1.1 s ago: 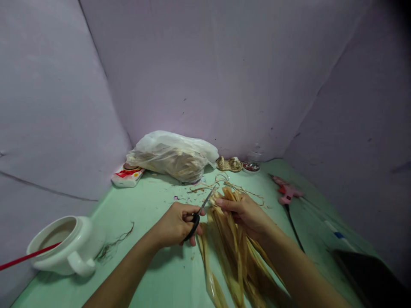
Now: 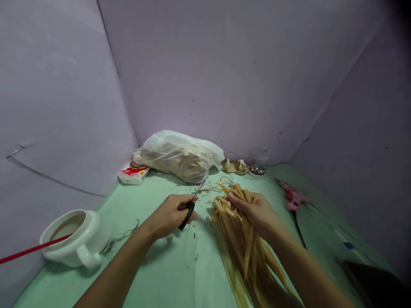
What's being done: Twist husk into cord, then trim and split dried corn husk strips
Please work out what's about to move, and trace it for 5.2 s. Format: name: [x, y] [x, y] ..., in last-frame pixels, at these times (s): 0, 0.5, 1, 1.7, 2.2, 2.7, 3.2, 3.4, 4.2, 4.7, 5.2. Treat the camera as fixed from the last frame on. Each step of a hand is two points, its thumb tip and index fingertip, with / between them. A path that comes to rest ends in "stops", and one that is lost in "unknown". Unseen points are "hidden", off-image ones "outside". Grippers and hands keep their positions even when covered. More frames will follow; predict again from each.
black-handled scissors: [193, 204] [199, 211] [198, 212] [174, 189] [183, 191] [197, 215] [203, 217] [204, 218] [205, 219] [205, 219] [191, 201]
bunch of trimmed corn husk strips: [249, 225] [247, 226] [247, 226] [280, 215] [246, 226] [255, 221] [252, 227] [254, 226] [256, 226] [254, 231] [255, 225]
left hand: [196, 215]/[202, 207] [203, 224]/[207, 222] [200, 227]/[206, 217] [184, 190]/[182, 184] [191, 196]/[189, 189] [201, 226]/[209, 214] [205, 231]/[214, 220] [204, 233]/[213, 222] [207, 234]/[216, 223] [204, 238]/[216, 223] [197, 209]/[199, 197]
right hand: [228, 195]/[234, 206] [225, 204]/[220, 201] [227, 205]/[221, 203] [251, 195]/[267, 201] [224, 212]/[228, 215] [235, 196]/[237, 203] [227, 202]/[235, 213] [229, 202]/[237, 212] [228, 205]/[235, 210] [226, 209]/[236, 216] [233, 201]/[234, 203]

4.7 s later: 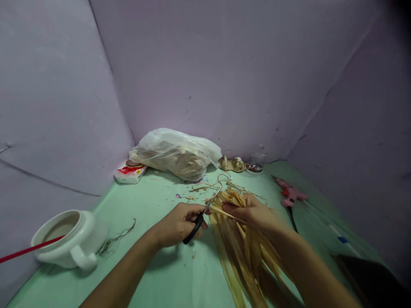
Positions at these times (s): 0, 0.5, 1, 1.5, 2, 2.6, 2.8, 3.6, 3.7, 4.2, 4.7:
black-handled scissors: [202, 217] [188, 199] [180, 188] [188, 197] [200, 210] [205, 211] [200, 204] [196, 207] [197, 206] [192, 206] [192, 201]
bunch of trimmed corn husk strips: [250, 228] [251, 222] [251, 222] [268, 219] [259, 226] [278, 224] [276, 229] [276, 237] [281, 238] [251, 235] [259, 226]
long pale corn husk strip: hidden hidden hidden hidden [238, 259] [238, 259] [244, 236] [204, 260] [203, 259] [226, 242] [195, 249]
left hand: [201, 236]/[213, 221] [193, 207]/[195, 195] [188, 197]/[186, 187] [195, 205]/[195, 194] [207, 220]/[209, 200] [215, 224]/[211, 204] [215, 211]/[205, 199] [206, 220]/[204, 201] [205, 219]/[203, 200] [207, 211]/[194, 197] [198, 214]/[196, 196]
right hand: [222, 206]/[232, 213] [229, 198]/[231, 201] [228, 210]/[242, 216] [236, 212]/[246, 212] [240, 212]/[247, 213] [246, 205]/[249, 207] [247, 210]/[240, 205] [250, 209]/[244, 206] [255, 212]/[247, 206] [224, 222]/[212, 209] [236, 218]/[242, 214]

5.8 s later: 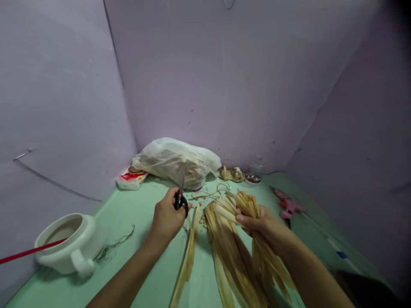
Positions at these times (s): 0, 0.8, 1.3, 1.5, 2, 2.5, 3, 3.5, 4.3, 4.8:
black-handled scissors: [181, 194] [195, 211] [211, 232] [209, 228] [210, 230] [208, 233] [209, 235] [210, 233] [195, 222] [201, 220]
bunch of trimmed corn husk strips: [258, 233] [238, 242] [260, 225] [251, 231] [257, 234] [262, 234] [261, 236] [259, 239] [255, 240] [244, 234]
long pale corn husk strip: [187, 257] [187, 257] [187, 257] [187, 257] [187, 257] [187, 257] [187, 257] [187, 257] [186, 266] [215, 240]
left hand: [190, 205]/[184, 195] [211, 216]/[197, 204] [215, 246]/[223, 233] [214, 245]/[223, 230] [211, 247]/[221, 240] [210, 248]/[219, 237] [212, 255]/[225, 232] [213, 252]/[221, 236] [190, 232]/[191, 229] [214, 231]/[207, 212]
right hand: [236, 218]/[239, 215] [218, 232]/[214, 229] [244, 201]/[244, 199] [233, 210]/[236, 207] [233, 212]/[239, 218] [239, 211]/[246, 213] [239, 211]/[248, 215] [236, 212]/[246, 216] [230, 218]/[237, 218] [230, 212]/[236, 213]

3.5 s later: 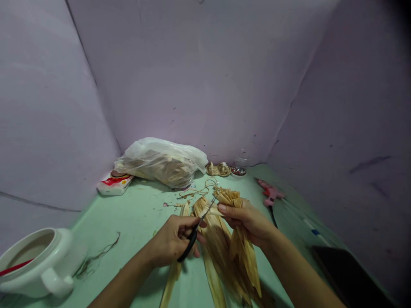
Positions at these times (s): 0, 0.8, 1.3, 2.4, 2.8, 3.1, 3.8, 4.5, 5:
black-handled scissors: [195, 230] [183, 221] [185, 218] [175, 203] [175, 204] [187, 211] [189, 230] [193, 229] [195, 230]
bunch of trimmed corn husk strips: [241, 229] [238, 231] [227, 227] [228, 227] [215, 237] [220, 240] [239, 223] [235, 231] [238, 233]
long pale corn husk strip: [175, 268] [174, 266] [198, 237] [221, 263] [222, 262] [221, 267] hidden hidden hidden
left hand: [199, 248]/[207, 231] [178, 231]/[179, 228] [198, 228]/[193, 210] [188, 213]/[180, 198] [189, 214]/[181, 198] [195, 223]/[192, 206] [194, 241]/[201, 233] [190, 240]/[203, 236] [195, 246]/[206, 236]
right hand: [218, 207]/[229, 209] [214, 213]/[221, 212] [213, 208]/[220, 207] [211, 215]/[210, 211] [202, 249]/[200, 249] [199, 222]/[195, 226] [225, 198]/[227, 193] [212, 215]/[219, 212] [214, 214]/[219, 212]

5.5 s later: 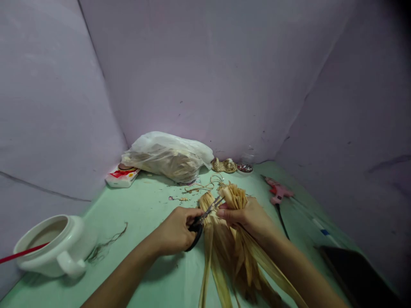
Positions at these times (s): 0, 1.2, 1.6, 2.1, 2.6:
black-handled scissors: [200, 222] [203, 202] [187, 192] [194, 210] [196, 218]
bunch of trimmed corn husk strips: [243, 229] [247, 231] [230, 237] [253, 211] [245, 221]
left hand: [202, 236]/[216, 223] [208, 214]/[208, 200] [203, 200]/[191, 188] [200, 219]/[208, 215] [199, 234]/[210, 211]
right hand: [218, 212]/[224, 212] [217, 214]/[226, 216] [209, 217]/[212, 214] [233, 189]/[237, 192] [222, 198]/[223, 200]

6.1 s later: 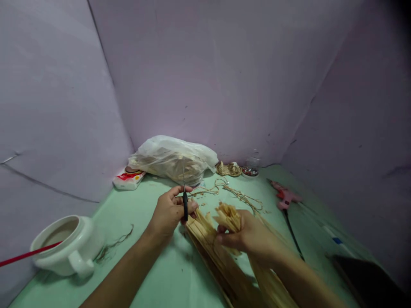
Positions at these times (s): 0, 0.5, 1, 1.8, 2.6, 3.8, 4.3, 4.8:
black-handled scissors: [185, 198] [190, 204] [187, 205] [199, 216] [177, 200] [191, 203] [190, 202] [195, 205]
bunch of trimmed corn husk strips: [245, 240] [235, 249] [248, 233] [251, 227] [252, 227] [241, 239] [242, 234] [243, 243]
pile of dried corn husks: [220, 261] [220, 261] [220, 261] [220, 261] [220, 261] [216, 261] [218, 257] [208, 267]
left hand: [198, 203]/[191, 191] [202, 219]/[199, 198] [196, 214]/[196, 207] [205, 231]/[211, 227] [181, 208]/[183, 202] [203, 212]/[197, 201] [196, 216]/[197, 197] [199, 222]/[202, 202]
right hand: [221, 241]/[225, 237] [208, 231]/[208, 230] [225, 202]/[227, 205] [226, 204]/[230, 213] [230, 214]/[237, 221] [214, 223]/[222, 223] [220, 220]/[223, 218] [214, 225]/[214, 220]

